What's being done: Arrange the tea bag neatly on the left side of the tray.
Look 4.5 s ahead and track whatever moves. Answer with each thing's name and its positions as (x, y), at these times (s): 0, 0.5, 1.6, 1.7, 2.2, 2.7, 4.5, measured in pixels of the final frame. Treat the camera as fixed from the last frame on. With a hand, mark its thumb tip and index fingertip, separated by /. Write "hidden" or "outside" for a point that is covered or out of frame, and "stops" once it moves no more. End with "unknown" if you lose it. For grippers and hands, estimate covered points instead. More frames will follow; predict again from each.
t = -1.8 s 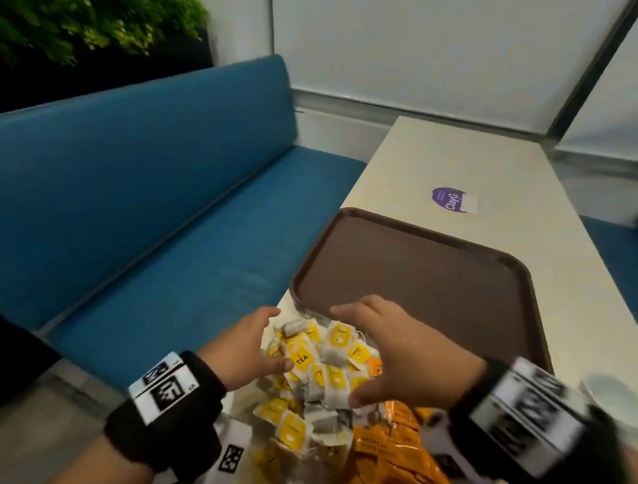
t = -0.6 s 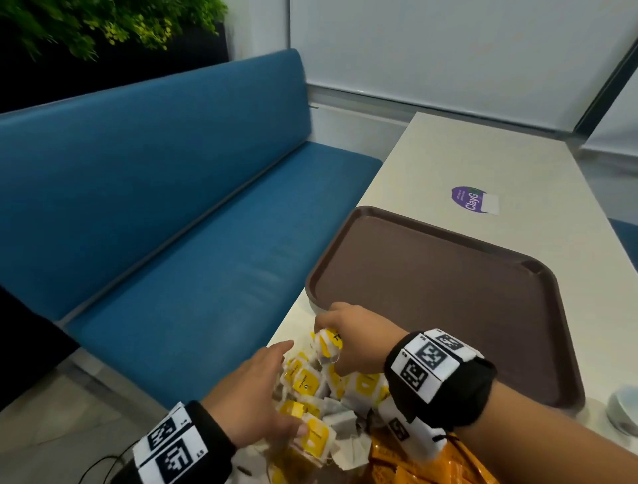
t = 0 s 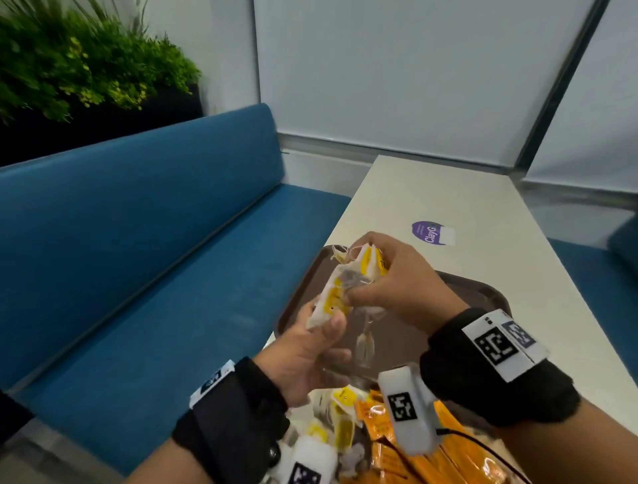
bunch of yellow-tagged tea bags: (346, 282) (345, 319) (345, 328) (347, 327) (355, 331) (355, 321) hidden
left hand: (345, 324)/(355, 304) (336, 304)/(371, 306) (318, 316)/(341, 298) (357, 308)/(374, 306) (362, 302)/(381, 312) (341, 300)/(372, 310) unknown
right hand: (342, 296)/(347, 266) (333, 338)/(336, 307) (332, 328)/(342, 281) (333, 329)/(340, 290) (358, 303)/(349, 292) (401, 295)/(389, 286) unknown

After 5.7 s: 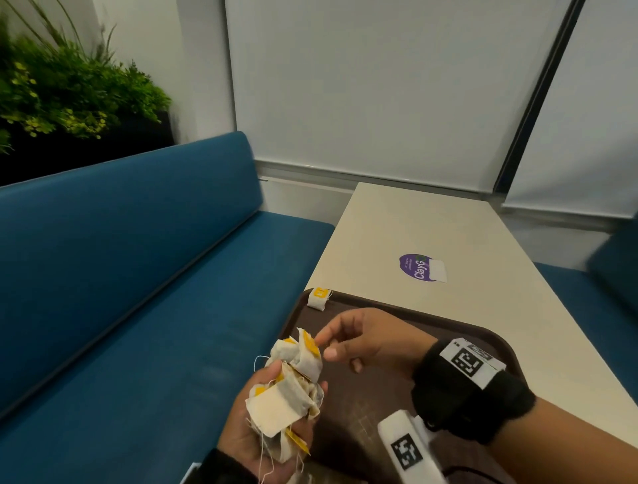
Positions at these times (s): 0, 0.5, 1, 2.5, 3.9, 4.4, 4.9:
bunch of yellow-tagged tea bags: (287, 393) (272, 404) hidden (281, 404) hidden hidden (276, 400)
yellow-tagged tea bag: (309, 353) (314, 350) hidden (306, 300) hidden hidden hidden
left hand: (287, 350)/(307, 342) (286, 356)/(303, 358) unknown

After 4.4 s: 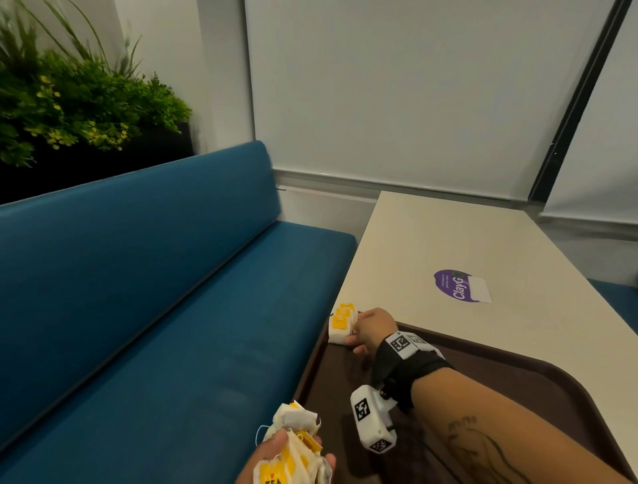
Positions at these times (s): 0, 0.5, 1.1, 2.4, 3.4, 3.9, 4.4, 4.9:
bunch of yellow-tagged tea bags: hidden (314, 465) outside (324, 458) (305, 475) outside outside outside
yellow-tagged tea bag: hidden outside outside (352, 332) (349, 345) (346, 354) stops
right hand: (354, 326)/(351, 320) (333, 369)/(343, 376) outside/(333, 483) (350, 325)/(351, 323) (323, 354)/(324, 352) outside/(344, 458) (374, 471)/(371, 465) outside/(374, 473)

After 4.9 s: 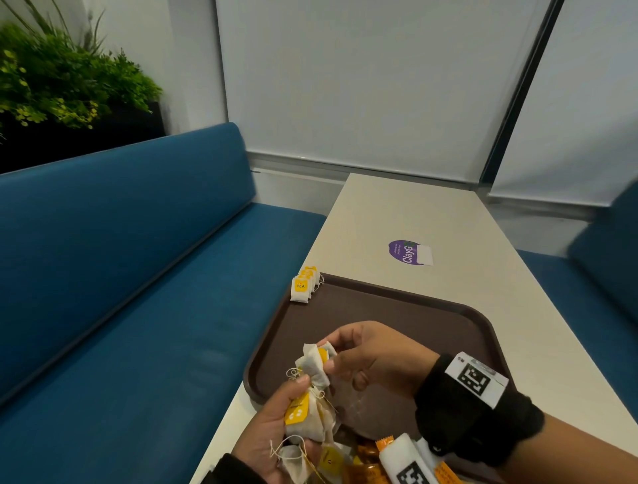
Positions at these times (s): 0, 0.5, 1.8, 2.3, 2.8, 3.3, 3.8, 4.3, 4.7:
bunch of yellow-tagged tea bags: (309, 413) (305, 407) hidden hidden (256, 371) (269, 387) (265, 383) (260, 379) (283, 393)
yellow-tagged tea bag: hidden hidden hidden hidden (253, 341) (275, 352) (298, 302) (293, 303) (292, 301)
left hand: (338, 393)/(354, 386) (312, 372)/(345, 383) unknown
right hand: (323, 368)/(313, 357) (316, 385)/(300, 374) (302, 295)/(301, 290) (308, 281)/(300, 282) (281, 288)/(282, 286) (283, 348)/(286, 343) (306, 295)/(307, 296) (299, 292)/(304, 295) (296, 343)/(306, 354)

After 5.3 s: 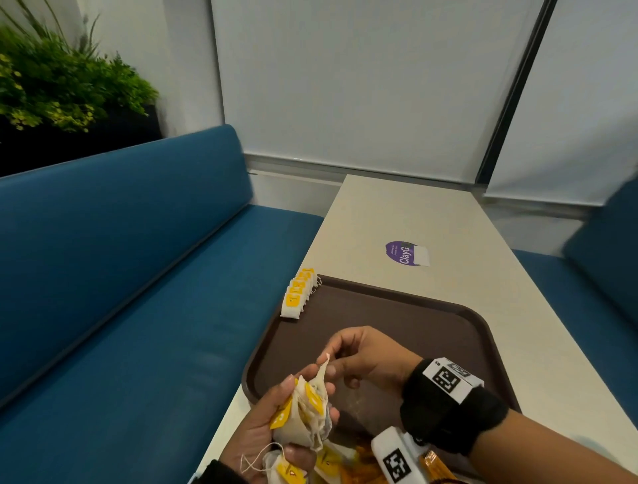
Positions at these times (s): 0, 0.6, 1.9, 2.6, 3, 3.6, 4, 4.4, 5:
bunch of yellow-tagged tea bags: (302, 413) (278, 388) (253, 384) (286, 396) (272, 396) (258, 388) (274, 393) (281, 400) (259, 402)
yellow-tagged tea bag: (319, 384) (315, 322) (288, 306) (288, 299) hidden hidden hidden hidden hidden
yellow-tagged tea bag: hidden hidden hidden (288, 358) (295, 309) (289, 313) (286, 310) (286, 310) hidden
yellow-tagged tea bag: hidden hidden hidden hidden hidden hidden (286, 368) (295, 370) (294, 329)
left hand: (290, 419)/(330, 373) (270, 392)/(315, 379) (233, 399)/(286, 377) (294, 363)/(317, 370) (266, 396)/(307, 380) (249, 386)/(292, 373) (271, 357)/(299, 365) (278, 366)/(303, 369) (260, 370)/(275, 374)
right hand: (322, 368)/(319, 359) (315, 310)/(321, 310) (286, 326)/(283, 316) (294, 355)/(298, 353) (298, 299)/(303, 299) (298, 296)/(298, 291) (282, 358)/(285, 352) (293, 359)/(300, 358) (295, 319)/(295, 314)

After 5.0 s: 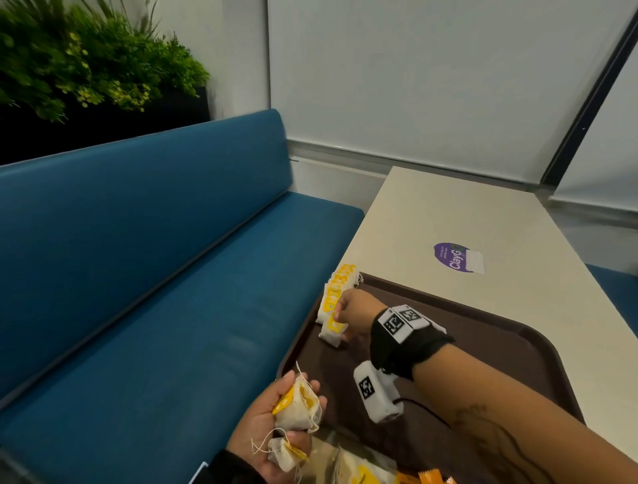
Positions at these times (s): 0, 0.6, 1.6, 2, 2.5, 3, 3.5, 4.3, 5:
bunch of yellow-tagged tea bags: (296, 410) (293, 405) (340, 442) (336, 429) (288, 410) (283, 404) (301, 401) (316, 439) (293, 406)
yellow-tagged tea bag: (334, 330) (325, 318) (325, 318) (325, 318) (325, 318) hidden hidden hidden hidden
yellow-tagged tea bag: hidden hidden (338, 412) (331, 404) (347, 308) (322, 326) (320, 327) (320, 327) hidden
yellow-tagged tea bag: hidden hidden hidden hidden (287, 402) (281, 398) (299, 392) (314, 410) (317, 334)
left hand: (299, 375)/(314, 381) (291, 364)/(320, 387) (341, 351)/(402, 401) (348, 362)/(378, 357) (288, 373)/(310, 390) (282, 370)/(306, 392) (290, 356)/(323, 382) (298, 370)/(351, 380) (289, 371)/(309, 390)
right hand: (335, 319)/(336, 314) (330, 301)/(332, 293) (337, 404)/(343, 396) (334, 391)/(340, 391) (353, 299)/(358, 305) (331, 317)/(330, 328) (311, 349)/(325, 349) (313, 413)/(330, 409) (321, 329)/(323, 325)

